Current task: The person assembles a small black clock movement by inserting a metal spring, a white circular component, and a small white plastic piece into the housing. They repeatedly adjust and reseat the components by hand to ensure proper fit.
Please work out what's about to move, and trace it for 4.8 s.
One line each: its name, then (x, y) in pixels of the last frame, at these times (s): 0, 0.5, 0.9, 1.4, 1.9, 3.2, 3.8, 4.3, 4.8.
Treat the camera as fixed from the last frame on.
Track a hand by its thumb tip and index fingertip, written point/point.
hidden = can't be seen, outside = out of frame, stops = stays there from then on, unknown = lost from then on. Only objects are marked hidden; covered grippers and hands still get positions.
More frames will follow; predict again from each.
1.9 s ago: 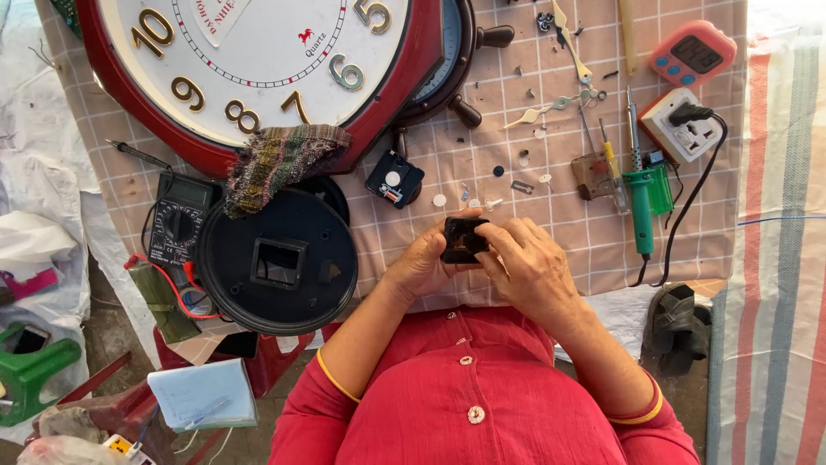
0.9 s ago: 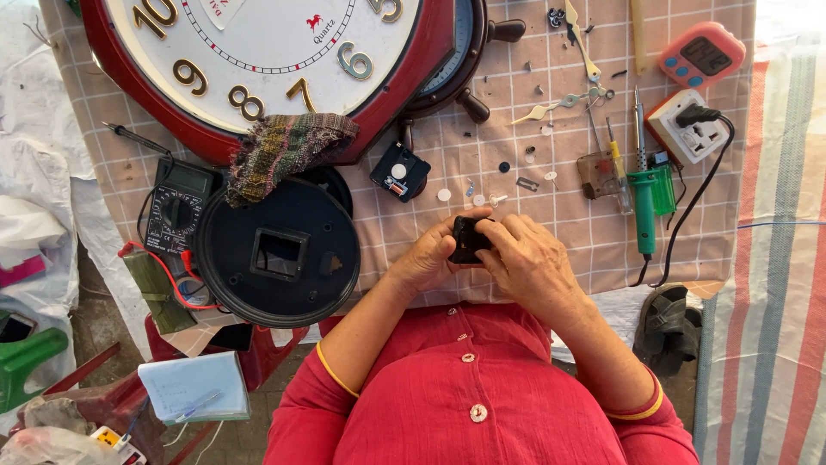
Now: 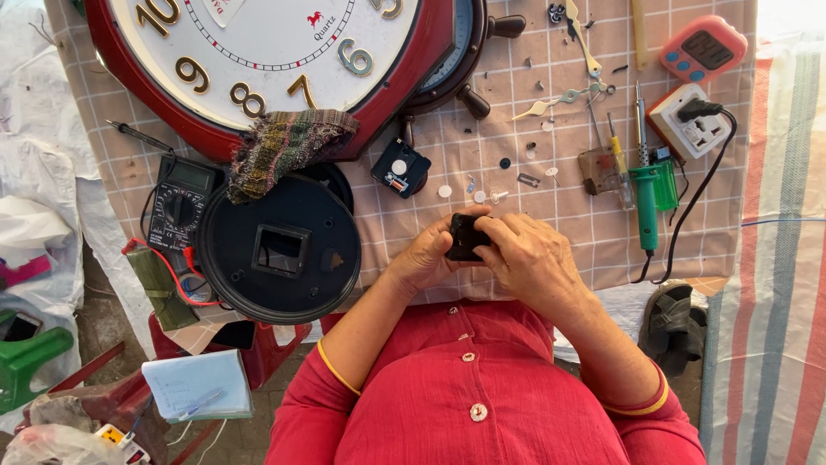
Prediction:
left hand: (447, 233)/(488, 206) (443, 229)/(485, 205) (443, 225)/(487, 202) (445, 227)/(486, 203) (450, 221)/(486, 202) (478, 230)/(491, 201) (469, 221)/(489, 199) (465, 219)/(488, 196) (484, 238)/(487, 202)
right hand: (479, 248)/(480, 228) (478, 246)/(480, 225) (480, 247)/(481, 225) (476, 244)/(478, 222) (480, 241)/(478, 219) (498, 242)/(497, 230) (496, 242)/(496, 230) stops

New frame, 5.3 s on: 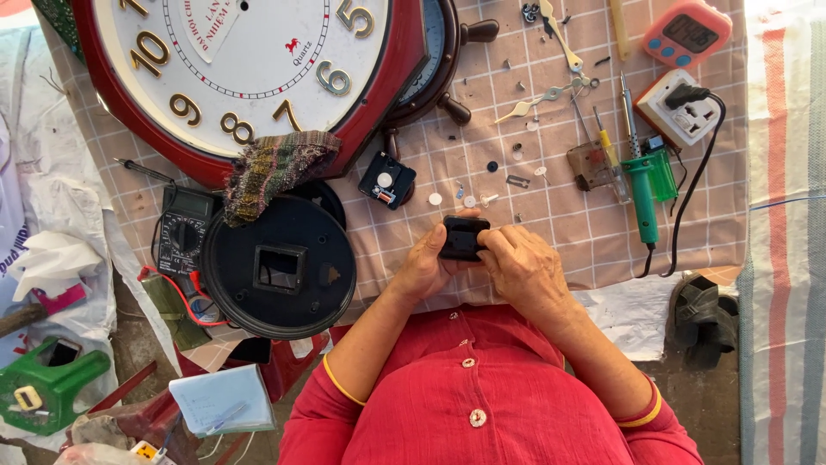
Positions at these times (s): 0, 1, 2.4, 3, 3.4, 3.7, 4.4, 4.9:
left hand: (441, 223)/(475, 207) (475, 248)/(471, 213) (480, 247)/(476, 209) (475, 244)/(473, 210) (436, 220)/(465, 195) (438, 223)/(465, 194) (439, 227)/(467, 197) (424, 246)/(458, 211)
right hand: (482, 251)/(484, 244) (483, 245)/(487, 251) (518, 223)/(509, 203) (510, 223)/(503, 215) (491, 239)/(490, 225) (482, 246)/(476, 231) (483, 260)/(472, 236) (518, 242)/(505, 222)

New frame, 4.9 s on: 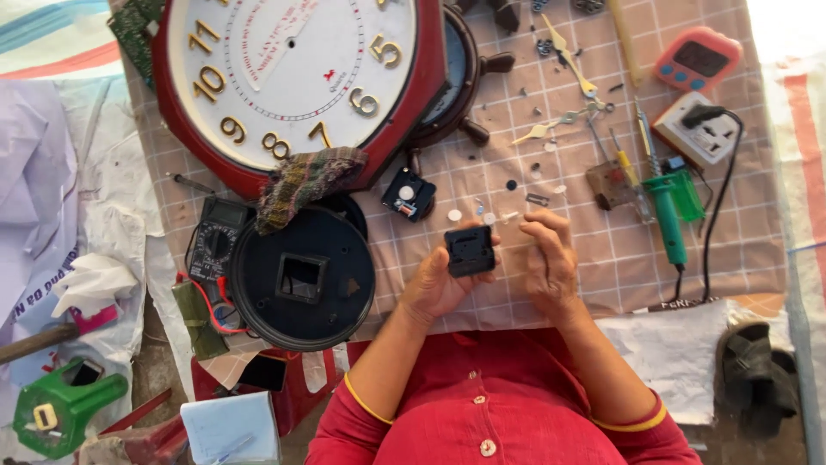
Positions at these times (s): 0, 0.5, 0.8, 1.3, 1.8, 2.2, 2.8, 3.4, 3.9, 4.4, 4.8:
right hand: (537, 245)/(523, 226) (531, 245)/(519, 229) (527, 247)/(513, 234) (527, 237)/(514, 229) (519, 236)/(509, 232) (517, 235)/(505, 237) (513, 237)/(498, 239) (522, 239)/(506, 242) (556, 226)/(543, 227) (547, 229)/(532, 231) (541, 227)/(528, 228)

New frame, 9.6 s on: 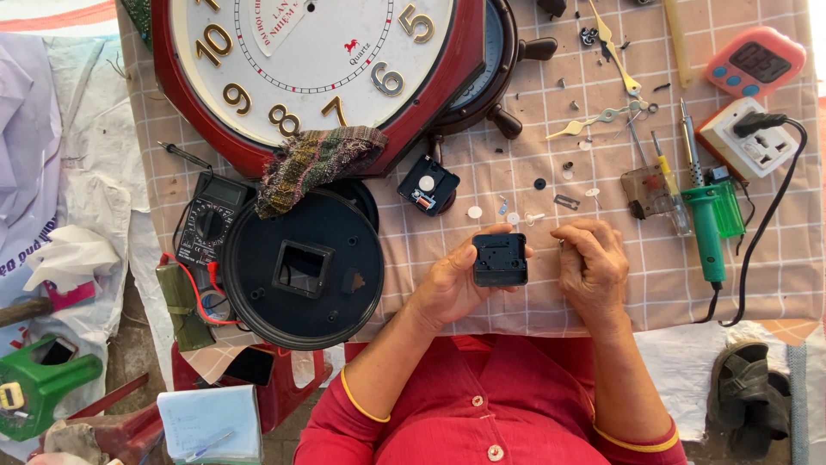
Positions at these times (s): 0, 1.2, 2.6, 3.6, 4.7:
left hand: (475, 248)/(510, 223) (469, 245)/(507, 222) (472, 247)/(510, 222) (459, 236)/(505, 223) (468, 239)/(509, 222)

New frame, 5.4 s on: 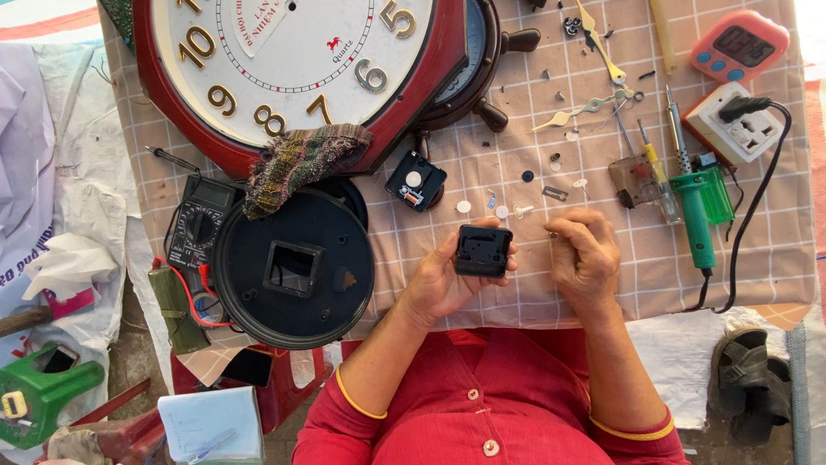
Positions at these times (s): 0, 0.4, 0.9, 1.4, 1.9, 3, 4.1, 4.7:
small slotted metal plate: (555, 192) (555, 192) (555, 192) (551, 203) (550, 210) (507, 241) (494, 263) (470, 262)
left hand: (455, 235)/(497, 218) (453, 234)/(497, 218) (453, 236)/(495, 222) (452, 237)/(496, 223) (451, 238)/(495, 224) (456, 238)/(500, 241) (456, 235)/(498, 219) (456, 237)/(497, 225)
right hand: (559, 227)/(546, 229) (586, 222)/(578, 214) (566, 207)/(567, 188) (552, 212)/(561, 201) (553, 214)/(563, 208) (523, 240)/(511, 239) (503, 267)/(502, 256) (476, 261)/(469, 250)

